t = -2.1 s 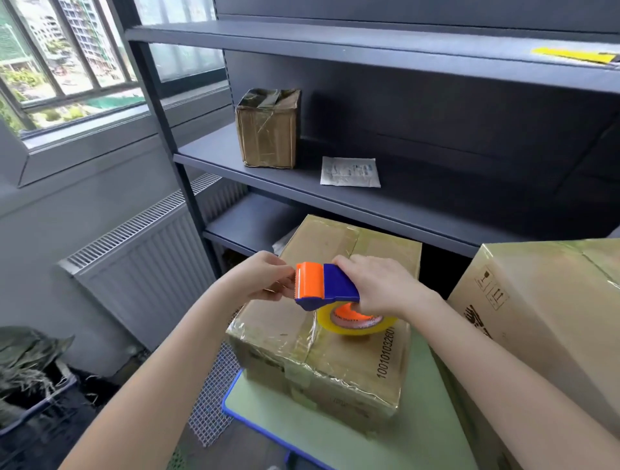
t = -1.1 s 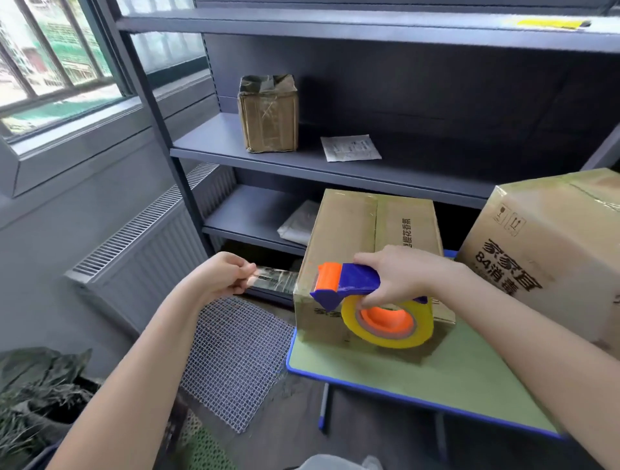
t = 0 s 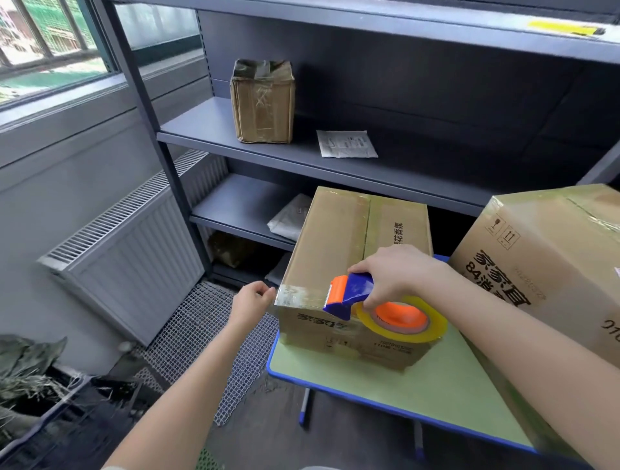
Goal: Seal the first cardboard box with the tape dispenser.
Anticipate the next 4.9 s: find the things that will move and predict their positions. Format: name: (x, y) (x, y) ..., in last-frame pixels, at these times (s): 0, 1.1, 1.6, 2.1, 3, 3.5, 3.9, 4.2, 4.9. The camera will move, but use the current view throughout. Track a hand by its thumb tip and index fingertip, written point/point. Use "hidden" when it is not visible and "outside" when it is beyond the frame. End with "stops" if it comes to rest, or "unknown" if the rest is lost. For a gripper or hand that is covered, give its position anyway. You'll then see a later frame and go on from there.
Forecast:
orange and blue tape dispenser with yellow tape roll: (385, 308) (386, 306) (384, 308) (439, 316) (432, 314) (490, 330) (496, 328) (493, 334) (497, 351)
left hand: (273, 288)/(270, 302) (314, 310)/(311, 291) (310, 303)/(303, 291) (303, 311)/(300, 283) (378, 314)/(364, 296) (380, 314)/(361, 296) (413, 335)/(397, 306) (412, 322)/(398, 308) (379, 319)/(365, 299)
right hand: (356, 301)/(345, 270) (354, 300)/(332, 268) (360, 302)/(331, 269) (409, 312)/(375, 279) (400, 307)/(370, 280) (460, 327)/(419, 289) (468, 322)/(426, 289) (469, 329)/(427, 290) (470, 344)/(433, 299)

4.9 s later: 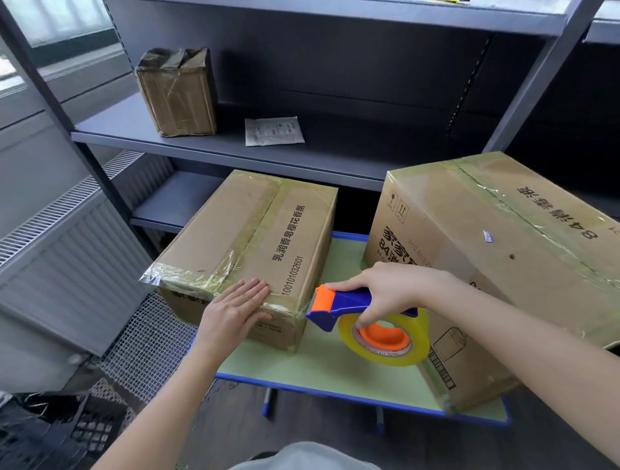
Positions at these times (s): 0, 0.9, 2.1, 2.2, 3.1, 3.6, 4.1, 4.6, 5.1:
orange and blue tape dispenser with yellow tape roll: (369, 324) (362, 338) (262, 237) (254, 238) (281, 243) stops
left hand: (271, 304)/(266, 286) (278, 327)/(300, 296) (190, 286)/(194, 281) (191, 288)/(194, 281) (169, 293)/(178, 316) (189, 310)/(186, 319) (189, 311)/(174, 314) (216, 302)/(229, 284) (277, 299)/(278, 281)
right hand: (347, 320)/(318, 279) (337, 328)/(318, 310) (250, 270)/(258, 224) (248, 275)/(251, 233) (216, 292)/(207, 285) (191, 310)/(186, 281) (200, 310)/(187, 284) (245, 306)/(232, 275) (284, 306)/(276, 273)

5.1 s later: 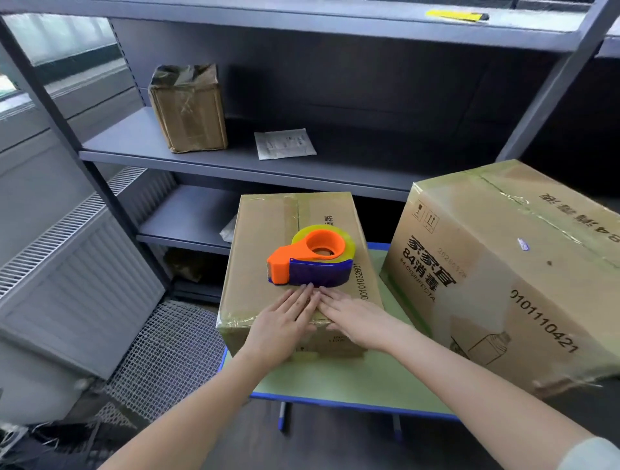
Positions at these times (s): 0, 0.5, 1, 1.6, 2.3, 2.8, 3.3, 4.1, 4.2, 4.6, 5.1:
medium taped cardboard box: (296, 274) (296, 274) (296, 274) (296, 274) (296, 274) (296, 274) (302, 275) (332, 292) (328, 291) (331, 291) (307, 290)
left hand: (317, 315)/(311, 296) (364, 318)/(356, 292) (375, 322)/(373, 299) (379, 335)/(371, 302) (362, 342)/(370, 307) (307, 307)/(311, 287) (233, 315)/(213, 287) (269, 269)/(269, 257) (272, 258)/(270, 251) (264, 235)/(252, 231) (227, 287)/(217, 290)
right hand: (322, 322)/(310, 288) (375, 288)/(359, 273) (386, 311)/(366, 270) (380, 312)/(364, 274) (371, 317)/(362, 275) (347, 317)/(345, 286) (262, 326)/(281, 327) (288, 337)/(294, 303) (286, 362)/(297, 320) (289, 401)/(294, 360) (323, 390)/(321, 347)

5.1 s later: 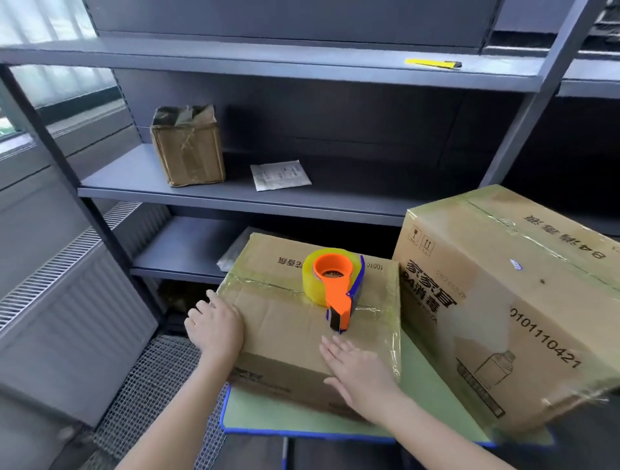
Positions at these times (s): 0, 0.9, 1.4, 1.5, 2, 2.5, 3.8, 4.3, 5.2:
orange and blue tape dispenser with yellow tape roll: (334, 285) (334, 285) (334, 285) (334, 285) (334, 285) (314, 240) (337, 287) (316, 313) (307, 317)
left hand: (232, 318)/(221, 322) (215, 323)/(217, 313) (249, 291)/(230, 273) (248, 298)/(226, 282) (264, 339)/(245, 327) (322, 260)/(306, 246) (280, 250)/(289, 279) (271, 277)/(283, 292) (267, 296)/(269, 297)
right hand: (334, 421)/(329, 376) (222, 390)/(262, 324) (282, 387)/(271, 333) (294, 389)/(274, 338) (325, 363)/(314, 332) (336, 332)/(321, 326) (331, 285)/(317, 235) (317, 299)/(303, 245) (310, 308)/(291, 257)

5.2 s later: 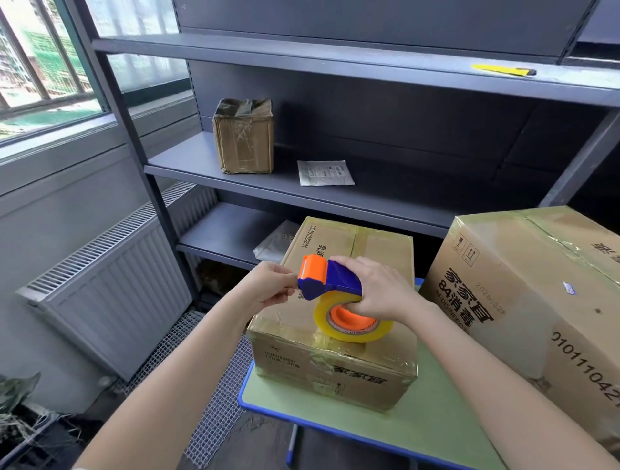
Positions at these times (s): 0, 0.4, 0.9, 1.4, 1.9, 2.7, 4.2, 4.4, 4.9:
orange and blue tape dispenser with yellow tape roll: (344, 298) (344, 304) (336, 346) (315, 409) (329, 384) (310, 347) (322, 353) (305, 344) (381, 345)
left hand: (300, 283)/(302, 285) (292, 272)/(292, 287) (280, 284)/(274, 301) (243, 301)/(237, 324) (239, 303)/(233, 318) (239, 305)/(236, 318) (281, 338)/(278, 323) (264, 331)/(273, 315) (273, 319)/(275, 314)
right hand: (340, 301)/(328, 249) (341, 292)/(323, 242) (337, 303)/(303, 260) (330, 336)/(290, 290) (343, 338)/(306, 295) (330, 320)/(293, 287) (325, 323)/(288, 302) (312, 320)/(277, 302) (377, 328)/(333, 305)

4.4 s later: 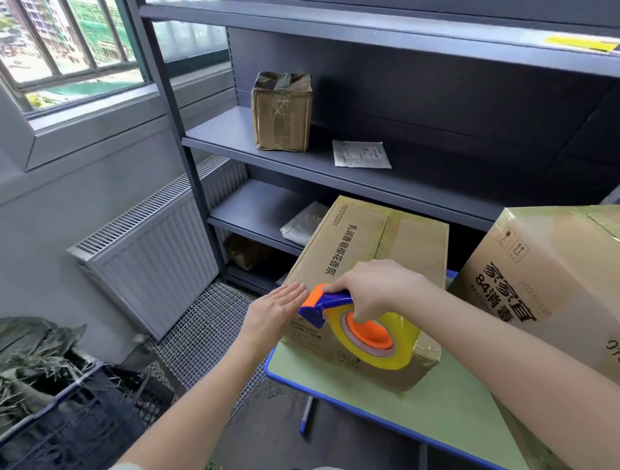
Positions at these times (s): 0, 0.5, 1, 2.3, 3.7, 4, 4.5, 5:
orange and blue tape dispenser with yellow tape roll: (359, 325) (425, 331) (434, 340) (474, 368) (506, 407) (496, 407) (504, 410) (489, 352)
left hand: (295, 308)/(304, 294) (307, 297)/(307, 293) (340, 329)/(335, 303) (337, 327)/(327, 299) (392, 343)/(387, 323) (394, 343)/(386, 324) (404, 371)/(388, 329) (410, 357)/(407, 339)
right hand: (347, 302)/(312, 281) (414, 316)/(368, 289) (421, 320)/(376, 303) (464, 350)/(414, 318) (496, 394)/(445, 352) (482, 390)/(438, 352) (481, 384)/(448, 351) (474, 327)/(456, 292)

